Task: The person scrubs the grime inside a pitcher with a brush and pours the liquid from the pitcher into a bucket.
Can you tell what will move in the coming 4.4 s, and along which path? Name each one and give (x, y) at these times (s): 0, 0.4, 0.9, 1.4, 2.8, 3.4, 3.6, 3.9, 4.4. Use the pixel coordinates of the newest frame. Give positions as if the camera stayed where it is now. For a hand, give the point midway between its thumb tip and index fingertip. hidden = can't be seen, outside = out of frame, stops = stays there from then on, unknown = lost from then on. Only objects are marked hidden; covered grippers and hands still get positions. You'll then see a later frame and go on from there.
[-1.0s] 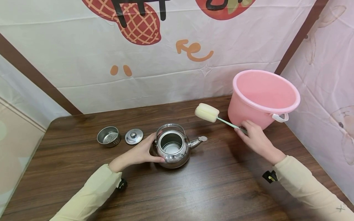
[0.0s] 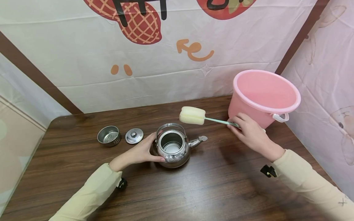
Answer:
sponge brush with green handle: (205, 118) (200, 120) (196, 124) (194, 127) (186, 131) (185, 135) (185, 135) (184, 137) (183, 138)
right hand: (221, 126) (217, 124) (211, 124) (209, 124) (197, 118) (193, 123) (192, 124) (192, 126) (188, 127)

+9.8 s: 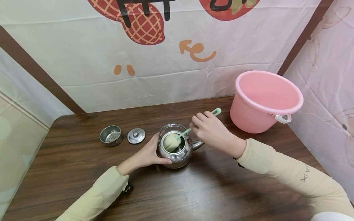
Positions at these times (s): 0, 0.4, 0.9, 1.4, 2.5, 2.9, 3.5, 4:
sponge brush with green handle: (182, 134) (185, 135) (186, 137) (186, 140) (179, 140) (178, 138) (183, 135) (182, 135)
right hand: (186, 124) (189, 125) (191, 126) (192, 130) (184, 130) (184, 129) (190, 127) (189, 127)

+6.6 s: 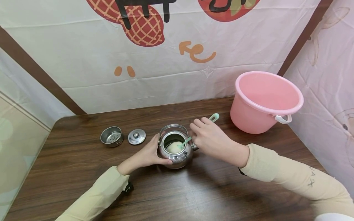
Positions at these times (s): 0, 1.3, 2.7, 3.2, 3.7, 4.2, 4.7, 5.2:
sponge brush with green handle: (185, 142) (182, 134) (183, 135) (179, 137) (181, 141) (185, 142) stops
right hand: (188, 133) (186, 127) (186, 127) (182, 129) (184, 132) (189, 133) stops

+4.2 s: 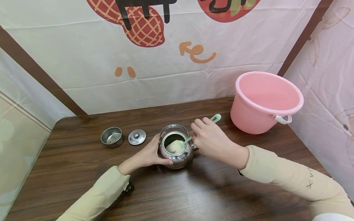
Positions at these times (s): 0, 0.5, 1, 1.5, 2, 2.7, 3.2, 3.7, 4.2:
sponge brush with green handle: (185, 142) (187, 140) (186, 142) (184, 143) (180, 141) (179, 136) (183, 134) (185, 136) (182, 134)

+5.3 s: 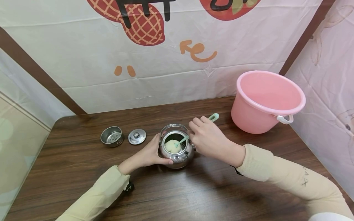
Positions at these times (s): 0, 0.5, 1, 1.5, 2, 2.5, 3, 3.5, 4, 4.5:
sponge brush with green handle: (181, 141) (186, 141) (188, 139) (188, 139) (188, 140) (185, 142) (181, 139) (179, 137) (183, 134) (184, 134)
right hand: (188, 134) (193, 135) (195, 131) (196, 132) (196, 134) (191, 136) (186, 132) (184, 130) (189, 128) (190, 128)

